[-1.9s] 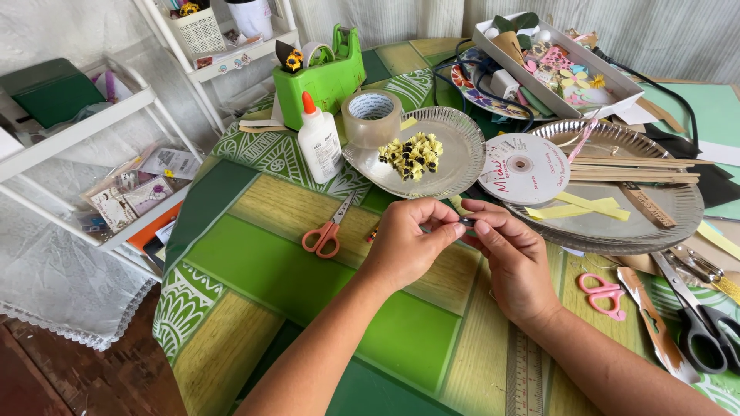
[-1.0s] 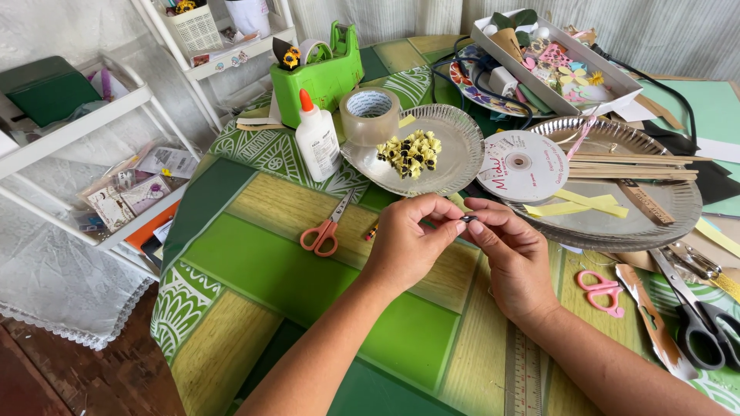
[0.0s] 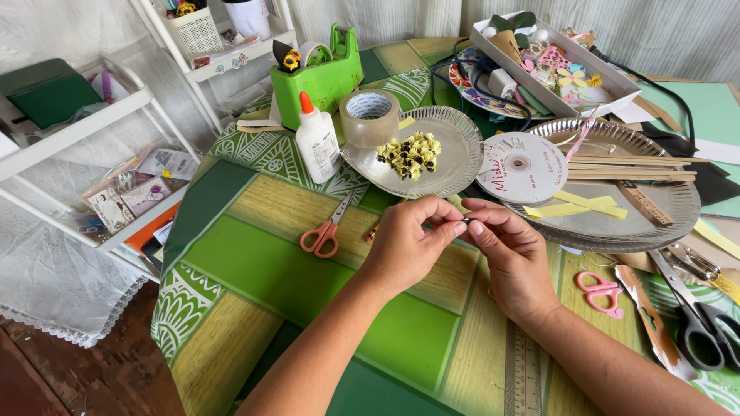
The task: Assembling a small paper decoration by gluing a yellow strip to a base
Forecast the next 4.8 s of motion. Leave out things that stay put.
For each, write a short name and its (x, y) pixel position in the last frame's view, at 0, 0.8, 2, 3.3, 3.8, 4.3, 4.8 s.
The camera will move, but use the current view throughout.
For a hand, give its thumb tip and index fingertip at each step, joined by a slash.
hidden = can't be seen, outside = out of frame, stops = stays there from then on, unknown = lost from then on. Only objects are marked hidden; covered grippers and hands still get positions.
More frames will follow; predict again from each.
right hand: (471, 221)/(467, 217) (470, 222)/(464, 219) (471, 223)/(468, 218) (471, 223)/(468, 216) (470, 224)/(465, 217) (465, 225)/(462, 219) (490, 218)/(472, 206)

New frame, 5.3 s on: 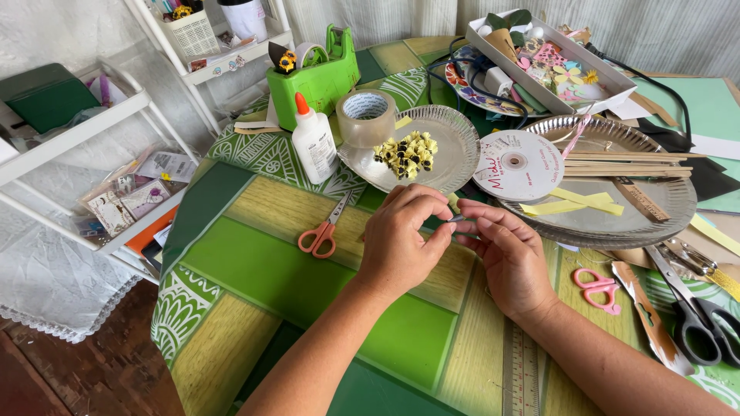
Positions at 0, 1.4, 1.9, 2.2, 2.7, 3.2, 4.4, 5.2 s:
small black paper roll: (458, 218) (469, 222) (451, 210) (440, 203) (440, 195) (468, 202) (480, 212) (468, 207)
fringed yellow paper strip: (453, 203) (453, 203) (453, 203) (453, 203) (454, 196) (434, 154) (418, 149) (440, 201)
left hand: (449, 223)/(445, 221) (462, 228)/(456, 217) (437, 208)/(430, 202) (441, 209)/(435, 207) (443, 202)/(436, 199) (462, 208)/(457, 200) (480, 212)/(473, 204) (447, 199)/(441, 202)
right hand: (480, 220)/(464, 212) (489, 223)/(478, 216) (505, 206)/(498, 194) (477, 224)/(468, 205) (465, 206)/(462, 204) (492, 186)/(490, 182) (476, 218)/(474, 205) (481, 219)/(467, 198)

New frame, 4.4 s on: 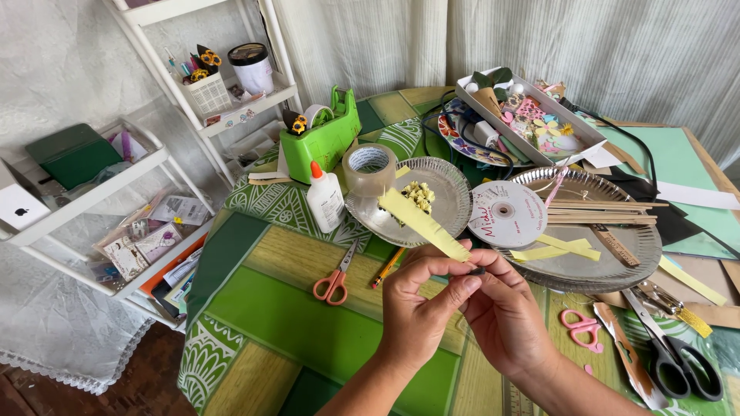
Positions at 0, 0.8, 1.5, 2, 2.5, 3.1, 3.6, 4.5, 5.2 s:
small black paper roll: (478, 272) (467, 267) (465, 265) (468, 265) (493, 265) (484, 259) (472, 269) stops
fringed yellow paper strip: (424, 225) (438, 285) (377, 241) (385, 237) (405, 228) (461, 283) (483, 308) (487, 298) (487, 298)
left hand: (478, 279)/(472, 272) (451, 271)/(446, 273) (438, 278)/(454, 258) (438, 281)/(458, 259) (445, 282)/(457, 264) (441, 329)/(459, 304) (429, 311)/(454, 301) (439, 315)/(447, 317) (301, 214)/(341, 233)
right hand: (474, 272)/(472, 260) (478, 279)/(466, 260) (480, 270)/(470, 256) (481, 267)/(468, 257) (499, 265)/(489, 259) (493, 255)/(483, 257) (476, 264)/(470, 267) stops

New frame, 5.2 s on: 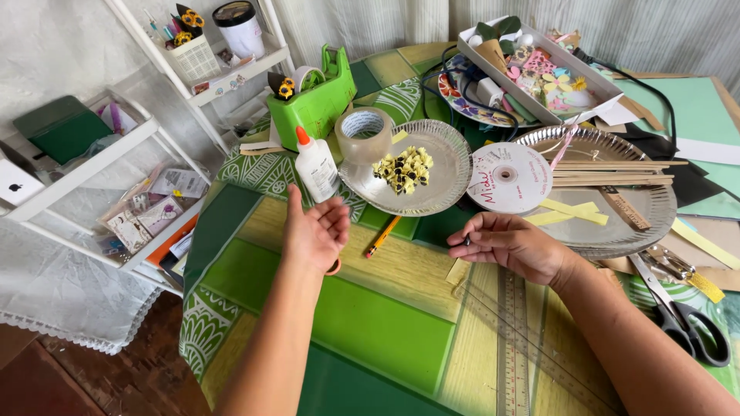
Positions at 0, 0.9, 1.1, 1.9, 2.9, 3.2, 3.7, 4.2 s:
small black paper roll: (467, 240) (472, 242) (473, 241) (471, 239) (501, 291) (489, 292) (483, 292) (480, 295)
white glue bottle with orange cap: (316, 168) (331, 166) (336, 170) (435, 221) (441, 226) (434, 220) stops
left hand: (289, 183)/(333, 203) (317, 173)/(330, 176) (316, 169)/(324, 166) (447, 233)/(434, 213) (450, 237)/(439, 227) (446, 231)/(434, 220) (444, 232)/(430, 223) (438, 236)/(426, 217)
right hand: (471, 236)/(465, 236) (476, 238)/(468, 241) (475, 238)/(467, 241) (474, 236)/(467, 236) (500, 285)/(471, 283) (487, 286)/(471, 289) (481, 284)/(484, 293) (472, 287)/(474, 295)

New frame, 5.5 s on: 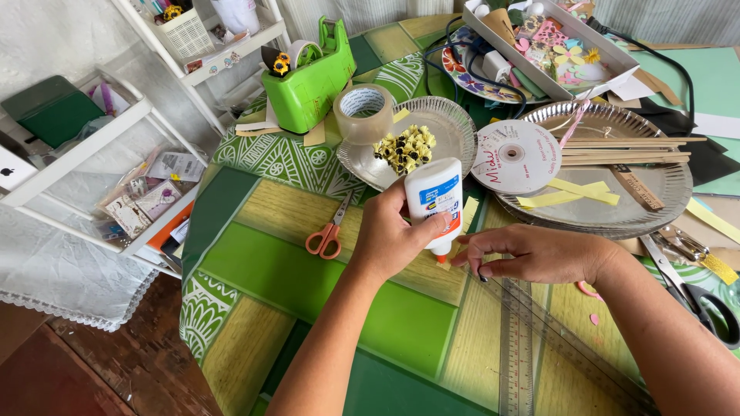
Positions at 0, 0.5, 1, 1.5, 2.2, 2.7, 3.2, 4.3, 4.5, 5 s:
small black paper roll: (483, 277) (484, 277) (483, 278) (484, 277) (484, 274) (484, 270) (483, 274) (490, 242) (504, 215) (510, 206)
fringed yellow paper strip: (460, 231) (460, 231) (460, 231) (460, 231) (460, 231) (460, 231) (460, 231) (460, 231) (469, 228) (449, 218)
white glue bottle with orange cap: (435, 206) (432, 198) (433, 195) (336, 164) (321, 147) (319, 145) (333, 155) stops
left hand: (443, 217)/(430, 199) (443, 211)/(427, 193) (447, 208)/(431, 188) (313, 162)/(327, 172) (307, 154)/(332, 155) (296, 148)/(315, 164) (343, 162)/(327, 156) (387, 181)/(389, 187) (469, 234)/(442, 220) (451, 217)/(446, 215)
right hand: (475, 270)/(475, 278) (473, 269)/(473, 278) (475, 270)/(474, 277) (476, 267)/(475, 276) (478, 265)/(474, 273) (476, 261)/(473, 270) (475, 264)/(470, 274) (492, 240)/(485, 245) (511, 212)/(497, 216) (518, 206)/(503, 204)

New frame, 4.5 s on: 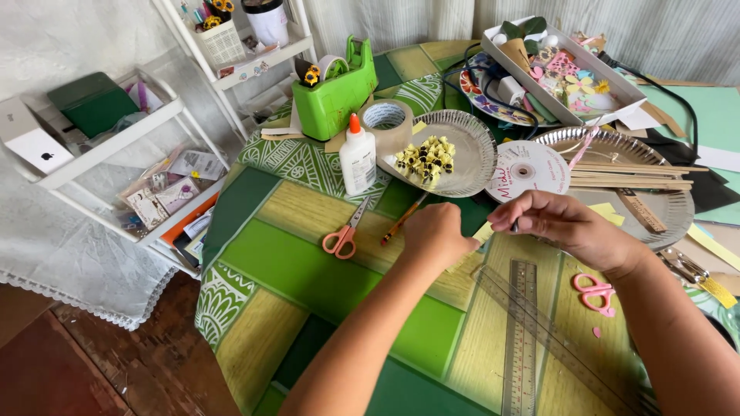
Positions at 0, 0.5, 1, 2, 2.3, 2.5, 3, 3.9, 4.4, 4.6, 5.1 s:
small black paper roll: (513, 226) (519, 218) (476, 245) (492, 268) (495, 267) (496, 266) (510, 267) (506, 263) (503, 262) (500, 265) (494, 274)
fringed yellow paper strip: (480, 236) (461, 225) (426, 215) (467, 251) (468, 251) (472, 250) (474, 254) (472, 252) (473, 251) (473, 253) (473, 260)
left hand: (479, 244)/(453, 229) (462, 226)/(458, 224) (429, 216)/(422, 218) (447, 248)/(455, 244) (455, 246)/(453, 248) (459, 244)/(453, 248) (465, 245)/(457, 251) (463, 244)/(454, 250) (464, 244)/(453, 250) (467, 245)/(458, 252) (464, 253)/(461, 256)
right hand: (520, 224)/(507, 227) (527, 219)/(512, 216) (483, 243)/(472, 241) (501, 268)/(489, 263) (503, 269)/(491, 265) (504, 266)/(493, 265) (515, 263)/(512, 247) (513, 264)/(506, 249) (511, 264)/(504, 255) (511, 267)/(505, 261) (506, 277)/(497, 266)

